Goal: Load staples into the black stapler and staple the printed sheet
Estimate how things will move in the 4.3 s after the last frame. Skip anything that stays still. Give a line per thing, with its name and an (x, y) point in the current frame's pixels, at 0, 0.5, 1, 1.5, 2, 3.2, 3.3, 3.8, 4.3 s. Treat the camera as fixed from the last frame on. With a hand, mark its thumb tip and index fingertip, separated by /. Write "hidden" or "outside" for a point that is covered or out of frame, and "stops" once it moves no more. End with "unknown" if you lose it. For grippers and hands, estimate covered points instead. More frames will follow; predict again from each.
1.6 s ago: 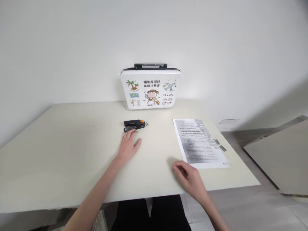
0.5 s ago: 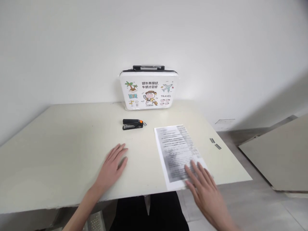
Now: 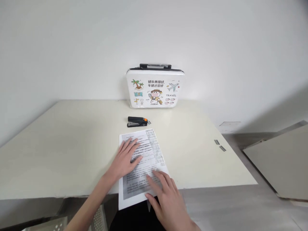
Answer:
black stapler with orange button: (137, 122) (137, 122) (137, 122) (137, 122) (137, 122) (141, 126) (150, 132) (176, 161) (177, 161)
printed paper sheet: (142, 164) (134, 162) (135, 160) (135, 160) (134, 161) (134, 161) (134, 161) (129, 158) (132, 155)
left hand: (141, 156)/(142, 144) (124, 147)/(125, 138) (122, 141)/(121, 134) (116, 137)/(117, 132) (115, 138)/(116, 134) (122, 144)/(121, 136) (122, 143)/(121, 135) (124, 143)/(127, 138) (161, 165)/(165, 157)
right hand: (148, 194)/(144, 177) (166, 145)/(165, 146) (163, 132)/(160, 134) (162, 134)/(159, 136) (162, 135)/(158, 137) (140, 129)/(141, 124) (149, 135)/(150, 129) (176, 164)/(174, 157) (187, 157)/(181, 153)

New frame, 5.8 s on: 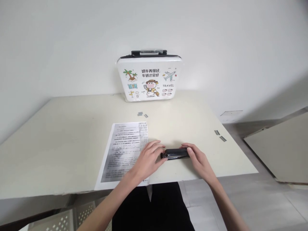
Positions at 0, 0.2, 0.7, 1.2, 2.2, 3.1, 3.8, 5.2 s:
small strip of staples: (146, 116) (146, 116) (146, 116) (146, 116) (152, 119) (156, 154) hidden hidden
left hand: (167, 159)/(168, 155) (165, 158)/(166, 155) (150, 160)/(151, 148) (139, 139)/(141, 134) (150, 119)/(153, 120) (160, 156)/(163, 154) (155, 159)/(156, 155) (139, 180)/(141, 161)
right hand: (188, 148)/(182, 146) (187, 148)/(182, 147) (187, 148)/(181, 147) (186, 148)/(181, 147) (186, 148)/(181, 147) (187, 148)/(182, 147) (184, 152)/(181, 148) (180, 160)/(179, 154)

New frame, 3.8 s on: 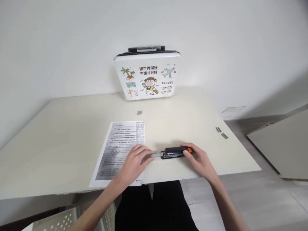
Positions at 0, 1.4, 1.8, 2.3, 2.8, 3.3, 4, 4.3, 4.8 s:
black stapler with orange button: (176, 153) (176, 156) (176, 157) (176, 157) (177, 157) (170, 158) stops
printed paper sheet: (122, 151) (122, 151) (117, 158) (125, 158) (141, 155) (141, 156) (143, 155) stops
left hand: (154, 158)/(156, 155) (138, 179)/(141, 161) (129, 184)/(138, 169) (138, 182)/(149, 169) (159, 188)/(165, 171) (170, 168)/(170, 145) (172, 166)/(170, 146) stops
right hand: (184, 151)/(180, 147) (179, 159)/(179, 153) (179, 160)/(179, 154) (179, 160)/(179, 154) (180, 160)/(179, 153) (164, 146)/(160, 141) (163, 148)/(159, 142) (163, 148)/(160, 142) (163, 149)/(156, 139)

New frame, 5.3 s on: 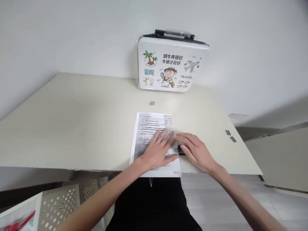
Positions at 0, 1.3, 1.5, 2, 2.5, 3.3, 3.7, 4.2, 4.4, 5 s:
black stapler with orange button: (182, 150) (220, 165) (218, 164) (181, 144) (160, 118) (160, 117) (160, 118) (154, 122) (156, 121) (158, 119)
printed paper sheet: (155, 142) (203, 121) stops
left hand: (179, 158)/(179, 138) (203, 142)/(200, 124) (202, 137)/(201, 123) (158, 115)/(158, 111) (140, 107)/(140, 107) (132, 105)/(133, 105) (141, 105)/(143, 107) (139, 110)/(145, 110) (140, 111)/(146, 110) (144, 112)/(148, 111)
right hand: (181, 147)/(175, 139) (227, 170)/(230, 165) (224, 168)/(228, 163) (187, 146)/(186, 141) (161, 119)/(161, 113) (175, 112)/(169, 112) (164, 121)/(164, 116) (160, 125)/(155, 126) (161, 123)/(158, 125) (162, 123)/(158, 126)

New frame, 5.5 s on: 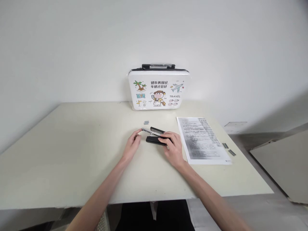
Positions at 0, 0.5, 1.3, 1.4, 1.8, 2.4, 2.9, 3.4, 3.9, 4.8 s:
black stapler with orange button: (157, 136) (160, 137) (138, 127) (138, 127) (139, 124) stops
small strip of staples: hidden hidden (129, 139) (130, 139) (144, 144) (243, 158) (246, 151) (242, 147) (238, 150) (238, 150)
left hand: (143, 136)/(144, 131) (143, 137)/(144, 131) (131, 131)/(133, 132) (130, 131)/(133, 131) (140, 132)/(150, 136) (141, 129)/(147, 132) (139, 129)/(142, 129) (136, 128)/(138, 129) (137, 130)/(138, 130) (138, 130)/(142, 131)
right hand: (166, 142)/(158, 140) (162, 141)/(161, 137) (139, 126)/(139, 122) (139, 128)/(138, 121) (144, 148)/(142, 142) (235, 159)/(238, 156) (239, 152)/(240, 148) (241, 150)/(238, 143) (244, 155)/(244, 150) (226, 156)/(223, 149)

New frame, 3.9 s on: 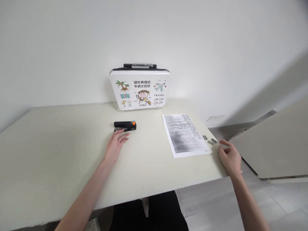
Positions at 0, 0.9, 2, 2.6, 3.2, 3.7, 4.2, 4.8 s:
black stapler with orange button: (125, 126) (125, 126) (125, 126) (125, 126) (125, 126) (127, 126) (167, 157) (166, 158)
printed paper sheet: (185, 134) (185, 134) (148, 166) (116, 177) (116, 174) stops
left hand: (121, 132)/(123, 132) (123, 132)/(128, 133) (143, 153)/(145, 146) (125, 173)/(128, 155) (126, 138)/(127, 130) (125, 127)/(125, 124) (164, 158)/(165, 154) (133, 167)/(129, 147)
right hand: (219, 146)/(220, 142) (205, 148)/(203, 142) (151, 191)/(146, 176) (180, 160)/(176, 158) (180, 158)/(176, 158) (181, 159)/(176, 158) (183, 156)/(178, 154) (179, 159)/(175, 155)

